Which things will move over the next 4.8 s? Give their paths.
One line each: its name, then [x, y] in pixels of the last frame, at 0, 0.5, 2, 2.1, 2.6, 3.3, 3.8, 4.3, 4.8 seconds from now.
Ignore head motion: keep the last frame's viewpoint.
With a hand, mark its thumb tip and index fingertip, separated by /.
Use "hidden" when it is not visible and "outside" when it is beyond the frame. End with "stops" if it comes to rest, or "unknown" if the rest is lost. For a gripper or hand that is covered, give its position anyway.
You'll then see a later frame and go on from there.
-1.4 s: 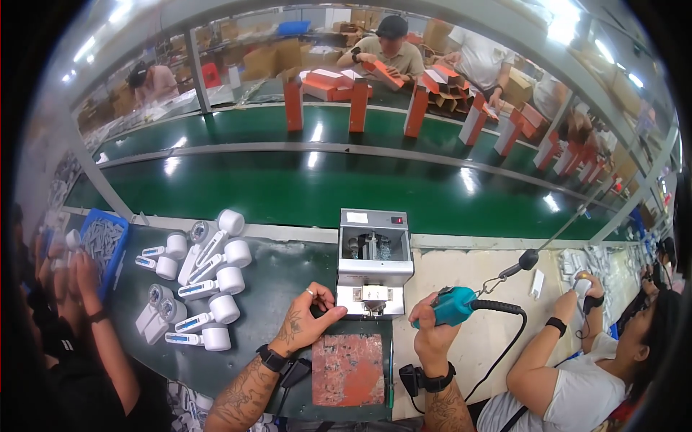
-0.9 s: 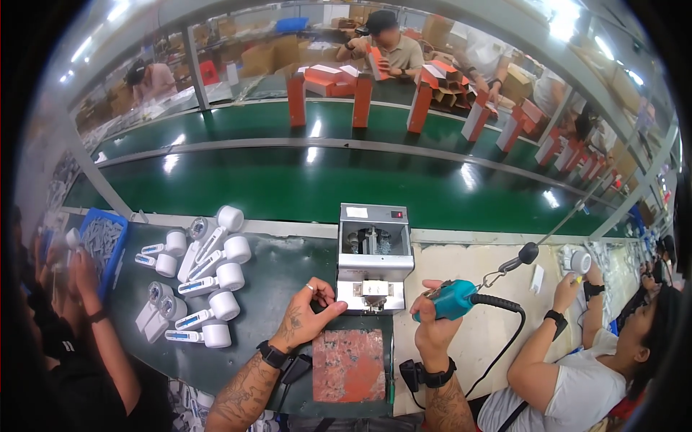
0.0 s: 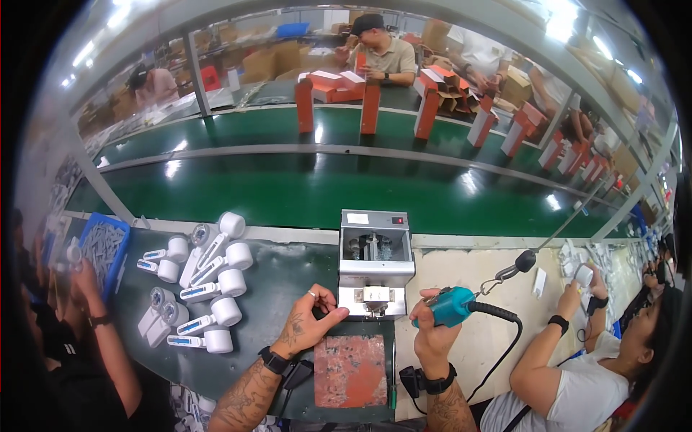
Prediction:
left hand: [345, 312]/[332, 305] [344, 311]/[332, 304] [344, 313]/[333, 282] [345, 313]/[333, 281] unknown
right hand: [421, 308]/[426, 301] [423, 306]/[428, 298] [431, 310]/[436, 290] [432, 310]/[438, 291] [428, 309]/[436, 291] [425, 309]/[432, 292] [428, 311]/[433, 299] [428, 311]/[433, 293] [419, 316]/[432, 291]

